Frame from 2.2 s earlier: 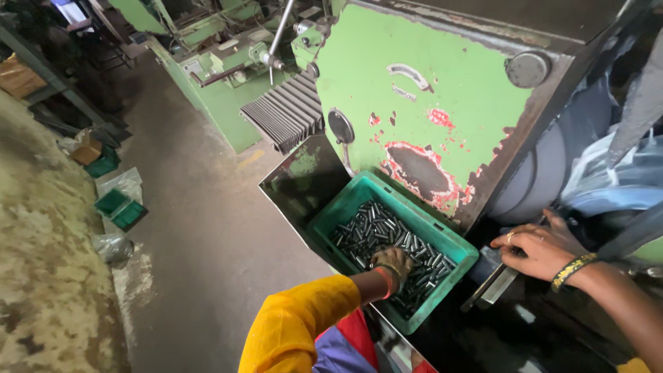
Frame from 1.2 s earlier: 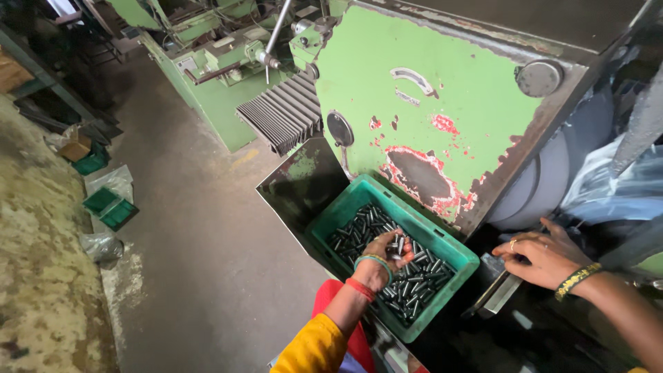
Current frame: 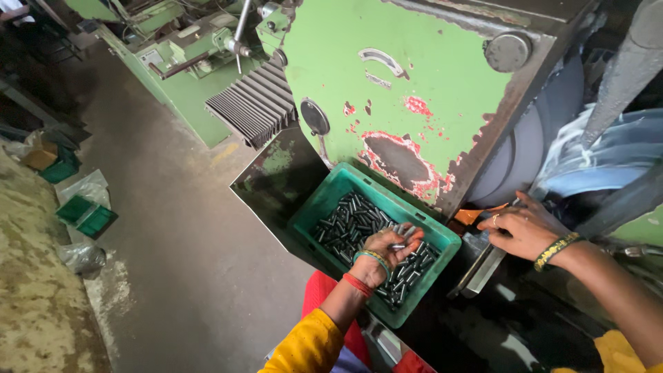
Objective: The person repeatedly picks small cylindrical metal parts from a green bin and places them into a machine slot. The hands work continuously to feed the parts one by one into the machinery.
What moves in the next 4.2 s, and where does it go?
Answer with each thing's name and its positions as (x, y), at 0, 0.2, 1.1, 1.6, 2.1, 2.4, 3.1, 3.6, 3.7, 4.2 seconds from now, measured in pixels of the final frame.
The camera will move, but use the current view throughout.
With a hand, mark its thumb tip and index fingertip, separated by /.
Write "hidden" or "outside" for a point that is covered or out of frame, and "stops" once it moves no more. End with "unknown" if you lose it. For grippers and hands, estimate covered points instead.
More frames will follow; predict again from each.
handful of small metal cylinders: (405, 237) (424, 240) (461, 250) (437, 245) (437, 244) (447, 238) (467, 246) (469, 241) (457, 245) (469, 250)
left hand: (403, 235)/(410, 225) (422, 241)/(429, 228) (472, 249)/(478, 241) (432, 235)/(452, 230) (431, 234)/(442, 227) (445, 241)/(452, 226) (478, 250)/(481, 241) (473, 243)/(480, 235) (459, 239)/(470, 232) (458, 253)/(467, 243)
right hand: (493, 237)/(484, 229) (493, 236)/(482, 226) (481, 249)/(468, 222) (487, 243)/(482, 238) (490, 234)/(481, 226) (494, 237)/(484, 229) (498, 226)/(479, 217) (489, 255)/(486, 236) (487, 254)/(481, 233) (492, 246)/(489, 239)

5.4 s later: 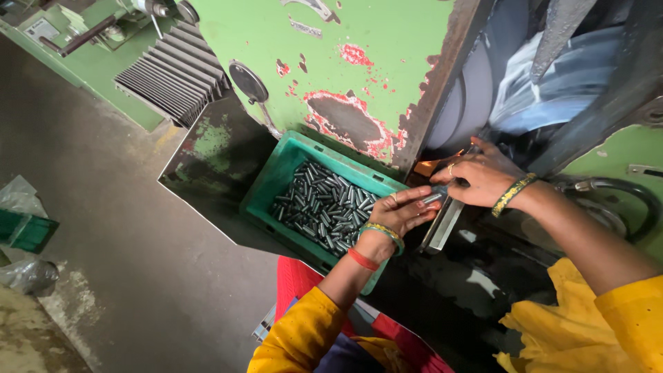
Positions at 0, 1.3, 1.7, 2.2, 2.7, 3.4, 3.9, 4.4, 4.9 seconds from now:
handful of small metal cylinders: (430, 199) (392, 197) (436, 203) hidden hidden hidden hidden hidden hidden
handful of small metal cylinders: hidden hidden hidden hidden hidden hidden hidden (347, 206) (339, 194)
left hand: (422, 205)/(429, 192) (387, 202)/(392, 189) (439, 206)/(439, 192) (369, 154)/(373, 148) (344, 249)/(315, 193) (344, 231)/(332, 202) (347, 231)/(338, 205) (346, 209)/(344, 207) (340, 192)/(347, 192)
right hand: (451, 191)/(436, 180) (449, 190)/(433, 166) (450, 179)/(433, 162) (448, 195)/(437, 178) (446, 188)/(434, 165) (444, 190)/(431, 166) (445, 191)/(432, 171) (443, 194)/(429, 174) (450, 194)/(438, 173)

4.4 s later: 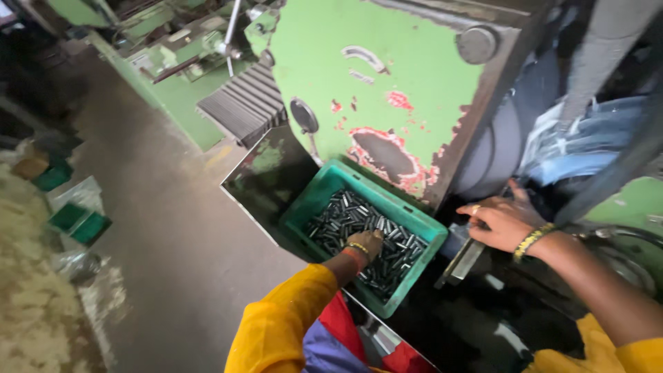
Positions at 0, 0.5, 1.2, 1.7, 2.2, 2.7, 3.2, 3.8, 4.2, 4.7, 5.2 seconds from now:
handful of small metal cylinders: (377, 237) (374, 219) (385, 229) (448, 242) (452, 241) (411, 233) (443, 236) (467, 240) (453, 237) (457, 245) (468, 238)
left hand: (376, 240)/(375, 238) (376, 218)/(382, 219) (392, 223)/(398, 220) (469, 243)/(465, 239) (450, 236)/(463, 223) (410, 228)/(415, 218) (438, 236)/(449, 226) (465, 242)/(478, 232) (449, 246)/(457, 224) (457, 248)/(462, 236) (472, 237)/(480, 231)
right hand: (473, 232)/(462, 213) (480, 233)/(470, 213) (478, 231)/(469, 211) (485, 226)/(471, 213) (478, 240)/(466, 210) (485, 234)/(470, 210) (487, 230)/(473, 211) (479, 245)/(466, 212) (484, 235)/(470, 211) (490, 228)/(473, 210) (480, 240)/(469, 207)

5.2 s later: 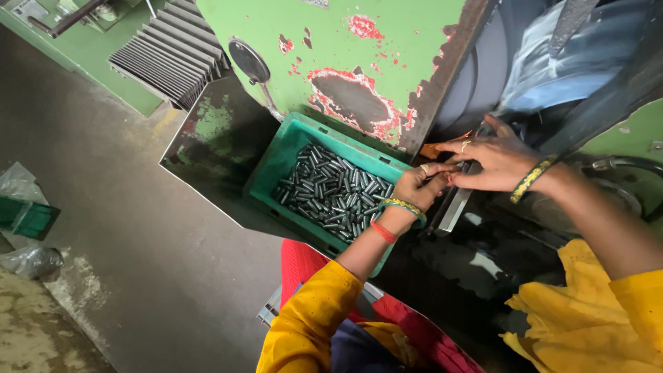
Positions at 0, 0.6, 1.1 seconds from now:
left hand: (448, 178)/(456, 170) (442, 201)/(446, 181) (444, 186)/(446, 165)

